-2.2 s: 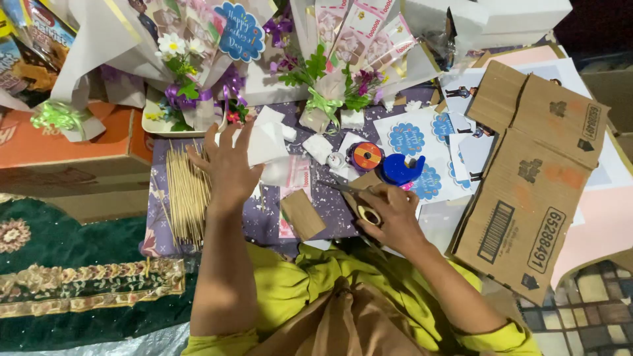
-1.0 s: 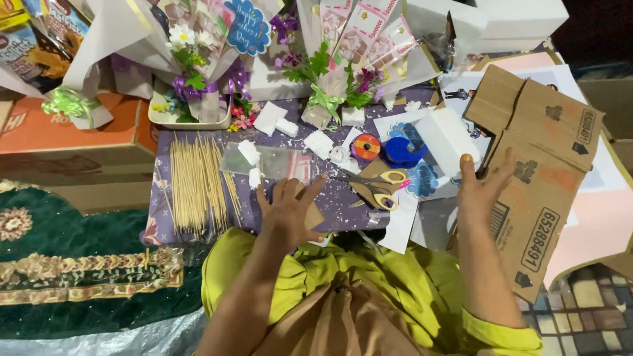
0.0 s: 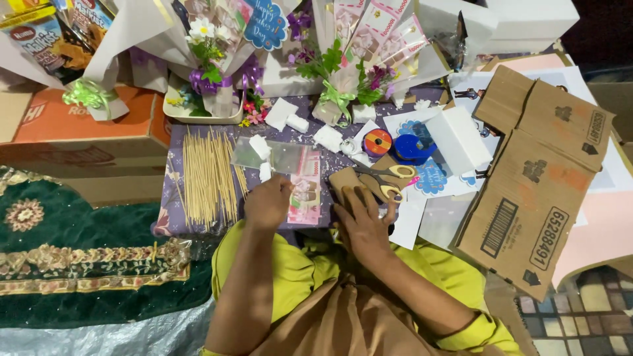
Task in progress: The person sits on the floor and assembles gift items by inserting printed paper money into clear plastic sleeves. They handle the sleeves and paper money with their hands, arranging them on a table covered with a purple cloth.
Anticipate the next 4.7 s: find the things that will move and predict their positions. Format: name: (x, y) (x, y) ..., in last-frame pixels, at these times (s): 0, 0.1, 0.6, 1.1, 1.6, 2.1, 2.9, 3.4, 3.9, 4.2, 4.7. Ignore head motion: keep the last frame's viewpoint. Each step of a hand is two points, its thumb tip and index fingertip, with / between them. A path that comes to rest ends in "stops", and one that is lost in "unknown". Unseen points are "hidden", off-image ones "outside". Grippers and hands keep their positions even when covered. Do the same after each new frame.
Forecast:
single pink banknote: (305, 193) (305, 193) (305, 193) (311, 195) (324, 222) (321, 204) (357, 202) (352, 194) (341, 192) (344, 197) (423, 198)
stack of pink banknotes: (305, 190) (305, 190) (305, 190) (310, 191) (323, 218) (316, 201) (355, 200) (349, 192) (321, 169) (313, 168) (297, 190)
left hand: (291, 188)/(289, 190) (284, 184)/(284, 183) (271, 180)/(268, 180) (273, 176)/(271, 174) (319, 222)/(329, 217) (326, 213)/(326, 199) (343, 219)/(340, 208) (344, 200)/(345, 205) (324, 176)/(320, 169) (315, 175)/(311, 167) (301, 183)/(288, 171)
right hand: (333, 220)/(336, 205) (330, 219)/(333, 203) (304, 228)/(305, 209) (319, 214)/(318, 215) (347, 257)/(338, 243) (363, 241)/(364, 231) (395, 216)/(397, 216) (387, 209)/(389, 208) (375, 204)/(377, 207) (371, 208)/(375, 201) (441, 212)/(446, 211)

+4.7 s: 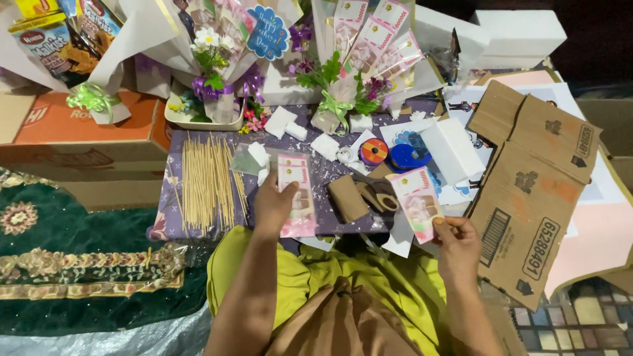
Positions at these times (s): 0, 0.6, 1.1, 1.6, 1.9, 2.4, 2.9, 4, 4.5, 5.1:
single pink banknote: (418, 205) (426, 220) (421, 219) (420, 220) (413, 223) (408, 225) (392, 188) (384, 190) stops
stack of pink banknotes: (296, 195) (283, 190) stops
clear plastic sleeve: hidden hidden hidden hidden hidden hidden (318, 157) (371, 194) (361, 206) (363, 207)
stack of clear plastic sleeves: (267, 161) (267, 161) (267, 161) (293, 150) (288, 157) (293, 155) stops
left hand: (300, 188)/(288, 176) (322, 179)/(313, 167) (322, 178)/(310, 156) (304, 163)/(311, 160) (316, 172)/(309, 169) (320, 163)/(319, 163) (324, 156)/(322, 156) (340, 174)/(335, 176) (349, 193)/(346, 182) (353, 191)/(351, 191)
right hand: (436, 220)/(440, 219) (445, 241)/(447, 237) (440, 240)/(442, 236) (438, 241)/(441, 236) (432, 243)/(434, 238) (427, 244)/(430, 240) (409, 199)/(424, 183) (425, 174)/(424, 175) (382, 213)/(387, 204) (380, 207)/(380, 212)

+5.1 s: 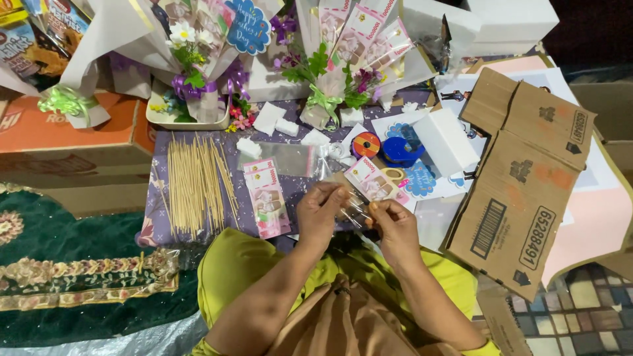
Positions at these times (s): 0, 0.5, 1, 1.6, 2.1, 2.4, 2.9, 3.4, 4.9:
single pink banknote: (376, 185) (376, 185) (376, 186) (381, 193) (340, 210) (332, 212) (361, 215) (373, 212) (363, 230)
clear plastic sleeve: (354, 206) (337, 196) (328, 200) (326, 199) (323, 195) (321, 197) (318, 202) (322, 201) (340, 201)
left hand: (342, 190)/(341, 190) (324, 178)/(324, 178) (308, 171)/(308, 173) (305, 172)/(305, 175) (310, 180)/(313, 183) (317, 179)/(317, 179) (312, 175)/(311, 180) (314, 178)/(312, 184) (332, 183)/(331, 183)
right hand: (371, 205)/(371, 209) (392, 204)/(395, 199) (389, 202)/(403, 195) (405, 206)/(412, 204) (354, 231)/(355, 232) (344, 247)/(350, 238) (366, 230)/(378, 206) (378, 226)/(392, 201) (375, 234)/(374, 211)

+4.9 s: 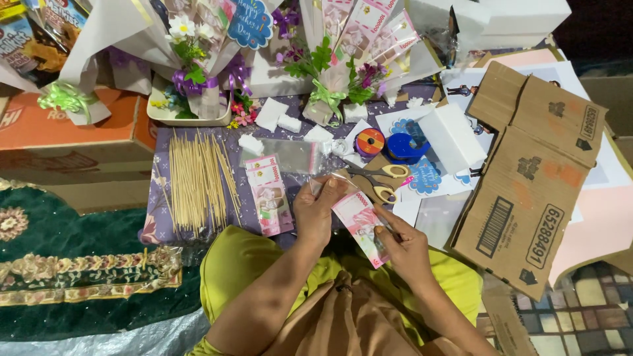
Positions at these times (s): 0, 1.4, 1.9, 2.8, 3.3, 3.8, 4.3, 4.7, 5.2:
single pink banknote: (364, 227) (364, 207) (364, 204) (361, 198) (351, 207) (350, 204) (384, 189) stops
clear plastic sleeve: (341, 198) (360, 201) (364, 204) (361, 198) (351, 207) (350, 204) (384, 191) stops
left hand: (333, 180)/(332, 179) (365, 200)/(354, 179) (358, 191)/(352, 176) (371, 202)/(370, 216) (341, 192)/(345, 160) (348, 191)/(355, 190) (372, 211)/(374, 194) (368, 212)/(364, 207) (371, 214)/(369, 216)
right hand: (377, 231)/(375, 208) (379, 224)/(385, 223) (382, 222)/(388, 223) (374, 218)/(390, 201) (374, 220)/(379, 219) (366, 221)/(370, 220) (390, 213)/(392, 215) stops

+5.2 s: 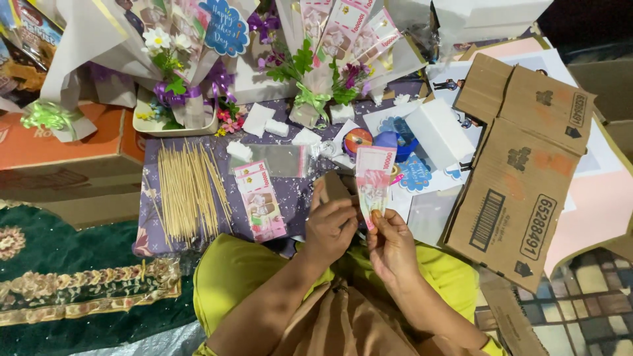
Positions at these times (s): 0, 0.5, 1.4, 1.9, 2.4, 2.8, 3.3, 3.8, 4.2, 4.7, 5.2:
single pink banknote: (374, 186) (363, 190) (341, 200) (346, 193) (363, 196) (340, 192) (337, 185) (327, 178) (332, 179) (333, 177) (295, 159)
clear plastic sleeve: (374, 188) (364, 194) (343, 202) (349, 199) (365, 200) (343, 194) (339, 188) (329, 181) (333, 181) (334, 179) (295, 159)
left hand: (358, 214)/(357, 216) (359, 224)/(355, 200) (354, 197)/(350, 195) (350, 199)/(349, 204) (357, 210)/(359, 195) (336, 197)/(343, 202) (356, 208)/(358, 206) (343, 199)/(347, 202) (341, 200)/(345, 202) (345, 198)/(347, 201) (307, 175)/(313, 176)
right hand: (377, 214)/(379, 215) (382, 208)/(384, 210) (364, 212)/(383, 194) (365, 209)/(374, 217) (386, 208)/(386, 213) (367, 221)/(364, 225) (365, 221)/(374, 208) (363, 216)/(362, 208) (358, 222)/(361, 215) (362, 220)/(363, 224) (350, 252)/(351, 256)

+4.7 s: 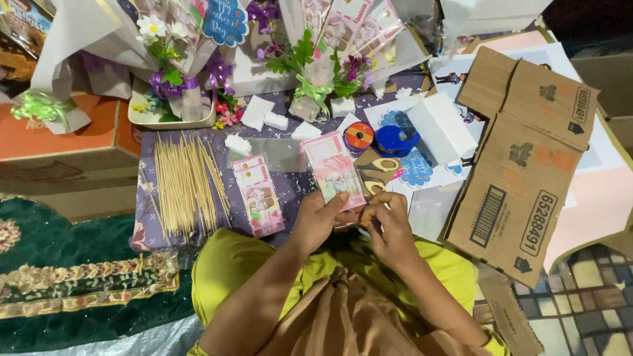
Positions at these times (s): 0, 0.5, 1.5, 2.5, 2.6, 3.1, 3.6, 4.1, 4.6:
single pink banknote: (333, 173) (295, 154) (345, 178) (361, 182) (360, 180) (370, 184) (372, 161) (353, 176) (381, 147)
clear plastic sleeve: (334, 175) (295, 154) (345, 178) (361, 182) (360, 180) (370, 184) (372, 161) (353, 176) (381, 147)
left hand: (345, 194)/(348, 197) (307, 171)/(313, 172) (360, 206)/(361, 209) (369, 218)/(367, 215) (366, 216)/(362, 208) (365, 213)/(365, 205) (337, 193)/(331, 175) (346, 204)/(342, 205) (272, 163)/(279, 159)
right hand: (363, 217)/(364, 221) (351, 249)/(352, 253) (372, 222)/(373, 215) (380, 207)/(386, 199) (377, 206)/(385, 198) (377, 202)/(384, 205) (383, 177)/(389, 175) (359, 198)/(366, 201) (382, 156)/(384, 144)

